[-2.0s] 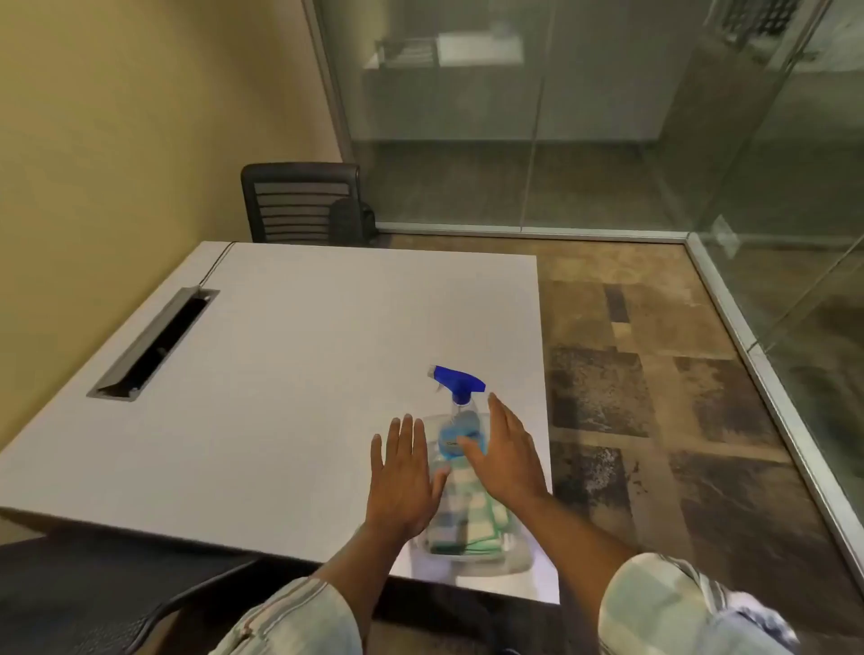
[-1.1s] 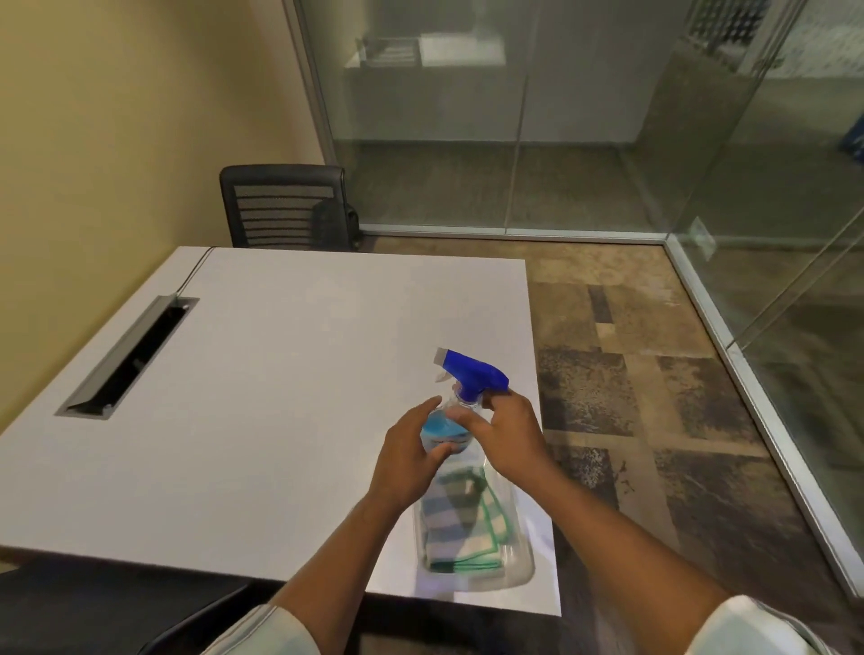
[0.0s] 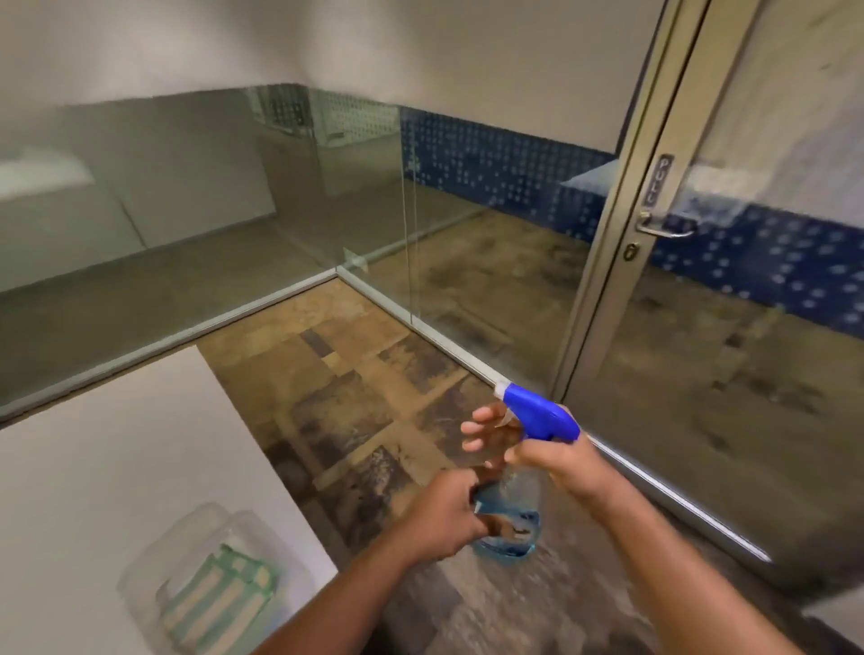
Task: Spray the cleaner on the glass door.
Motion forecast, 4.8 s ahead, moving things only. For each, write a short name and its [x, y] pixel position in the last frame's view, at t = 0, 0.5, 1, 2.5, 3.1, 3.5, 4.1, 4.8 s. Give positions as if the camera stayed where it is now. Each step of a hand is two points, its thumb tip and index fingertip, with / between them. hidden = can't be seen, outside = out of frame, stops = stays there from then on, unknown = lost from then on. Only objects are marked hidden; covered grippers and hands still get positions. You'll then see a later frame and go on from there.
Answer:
clear spray bottle with blue nozzle: [516, 486] [736, 387] [855, 303] outside outside outside outside outside
left hand: [507, 527]/[504, 490] [674, 393]/[663, 335] [797, 238]/[782, 185] outside stops
right hand: [512, 458]/[483, 425] [723, 334]/[725, 327] [841, 250]/[845, 247] outside outside outside outside outside

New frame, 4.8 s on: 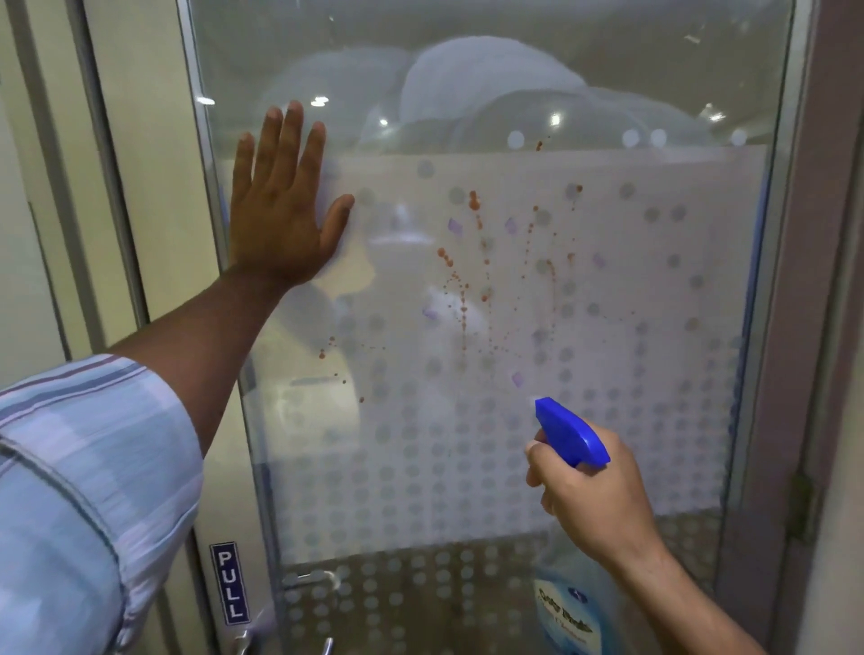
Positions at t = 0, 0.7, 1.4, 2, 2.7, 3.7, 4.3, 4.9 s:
clear spray bottle with blue nozzle: [571, 570] [658, 395] [533, 343] [688, 407] [598, 557] outside outside hidden
left hand: [338, 190]/[301, 120] [337, 192]/[302, 119] [337, 193]/[302, 121] [342, 198]/[307, 123] [341, 192]/[303, 119] [359, 303]/[301, 214] outside unknown
right hand: [540, 447]/[551, 468] [640, 256]/[641, 263] [503, 210]/[509, 223] [697, 285]/[687, 295] [569, 426]/[566, 435] [475, 486]/[481, 507] outside unknown

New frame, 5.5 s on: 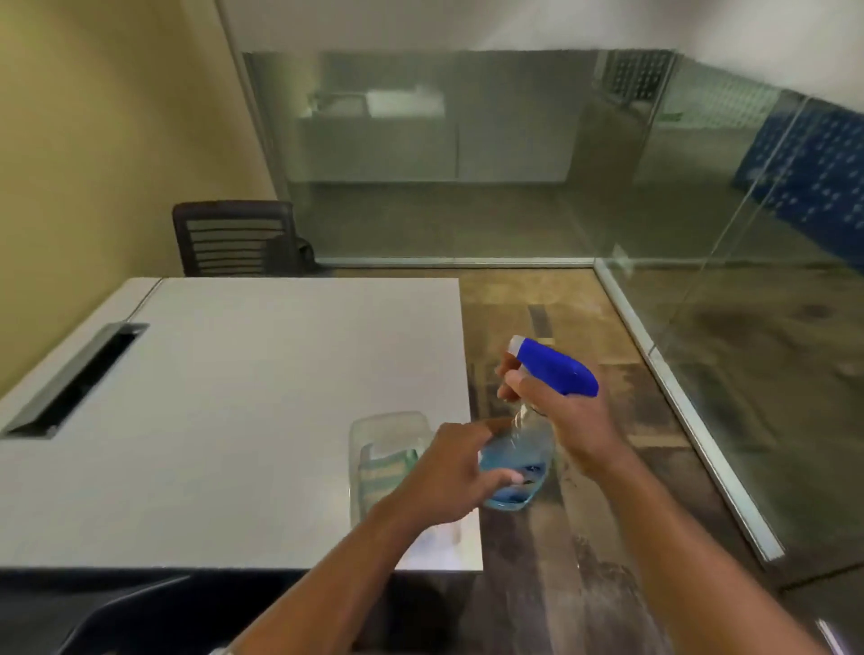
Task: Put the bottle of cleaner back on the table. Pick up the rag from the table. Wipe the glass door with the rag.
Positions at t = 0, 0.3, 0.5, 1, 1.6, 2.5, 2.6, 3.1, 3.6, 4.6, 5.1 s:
clear spray bottle with blue nozzle: [527, 443] [402, 395] [368, 370] [351, 366] [359, 390] [360, 389] [360, 389] [360, 389] [360, 389] hidden hidden
green and white striped rag: [387, 477] [387, 477] [387, 477] [387, 477] [387, 477] [387, 477] [387, 477] [394, 494] [392, 457] outside outside
left hand: [515, 473]/[511, 432] [405, 422]/[401, 390] [372, 387]/[366, 361] [349, 383]/[352, 365] [355, 400]/[358, 387] [357, 436]/[367, 431] [362, 433]/[371, 429] [364, 431]/[371, 426] [388, 446]/[387, 422] outside outside
right hand: [503, 376]/[501, 366] [381, 383]/[394, 365] [353, 361]/[366, 345] [343, 360]/[349, 352] [356, 379]/[357, 373] [390, 469]/[392, 441] [396, 474]/[397, 444] [398, 465]/[400, 450] [418, 456]/[413, 439] outside outside

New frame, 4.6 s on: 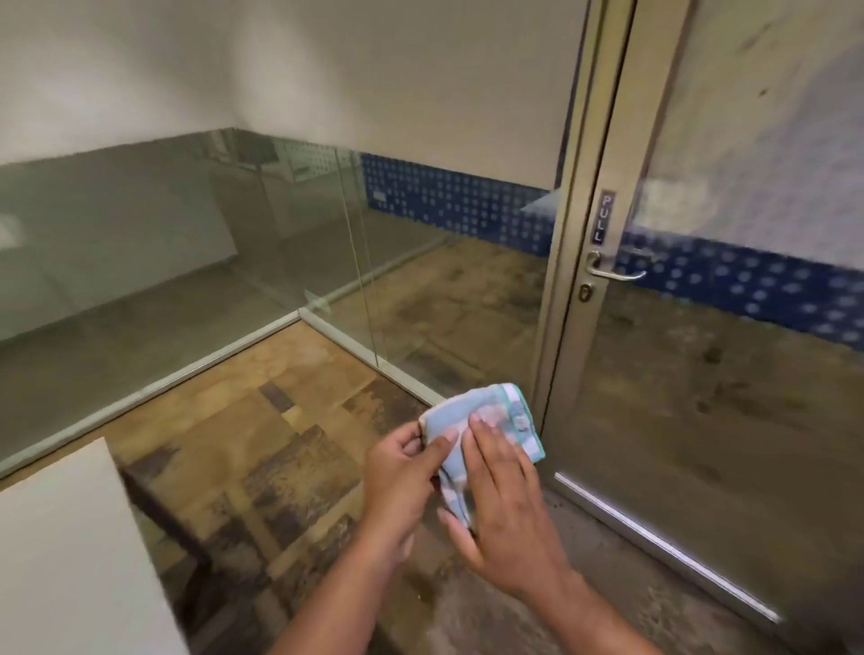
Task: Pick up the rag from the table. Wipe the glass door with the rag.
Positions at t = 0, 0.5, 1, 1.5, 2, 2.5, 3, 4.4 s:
green and white striped rag: [481, 439] [706, 312] outside outside outside [816, 33] [792, 29] [767, 74]
left hand: [463, 431]/[465, 420] [679, 305]/[688, 303] [758, 94]/[747, 73] outside outside outside stops
right hand: [459, 496]/[481, 427] [700, 377]/[718, 317] [851, 140]/outside outside outside [763, 59]/outside [738, 53]/outside [721, 99]/[743, 44]

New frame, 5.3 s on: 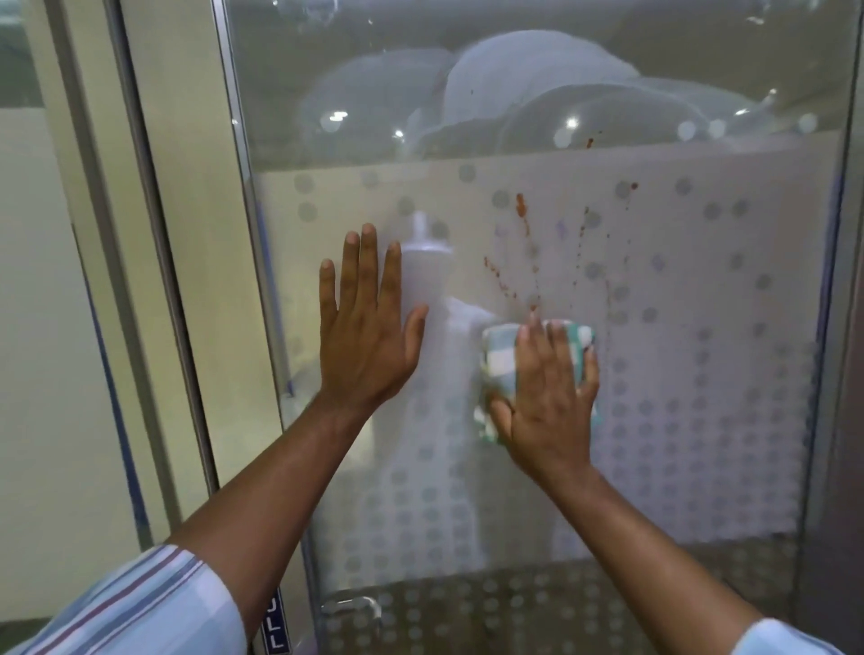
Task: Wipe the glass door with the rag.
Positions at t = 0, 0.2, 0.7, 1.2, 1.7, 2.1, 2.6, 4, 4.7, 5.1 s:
green and white striped rag: [537, 378] [538, 315] [574, 302] [509, 323] [500, 262] [571, 317] [557, 396] [505, 404] [706, 298] [641, 226]
right hand: [499, 392]/[532, 330] [499, 320]/[529, 267] [535, 297]/[566, 245] [476, 340]/[478, 279] [454, 283]/[471, 221] [528, 313]/[554, 260] [520, 414]/[525, 362] [470, 421]/[468, 368] [675, 279]/[721, 241] [591, 223]/[625, 172]

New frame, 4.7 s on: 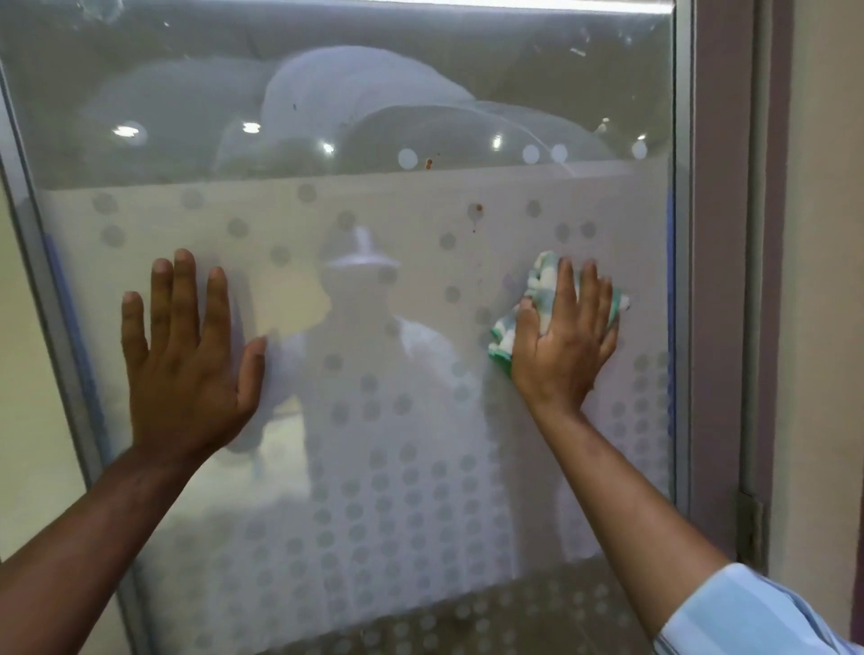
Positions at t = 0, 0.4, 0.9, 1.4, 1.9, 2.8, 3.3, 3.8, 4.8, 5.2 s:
green and white striped rag: [558, 317] [485, 248] [525, 289] [506, 171] [417, 299] [340, 140] [288, 323] [341, 221] [419, 370] hidden
left hand: [252, 337]/[200, 270] [253, 336]/[199, 269] [269, 244]/[218, 167] [273, 242]/[218, 166] [273, 243]/[218, 165] [207, 245]/[153, 171] [143, 272]/[109, 201] [144, 271]/[109, 201] unknown
right hand: [527, 299]/[567, 261] [436, 245]/[467, 194] [487, 289]/[515, 237] [462, 153]/[499, 101] [380, 317]/[374, 247] [276, 124]/[302, 65] [249, 354]/[239, 281] [287, 223]/[315, 157] [403, 390]/[408, 325] unknown

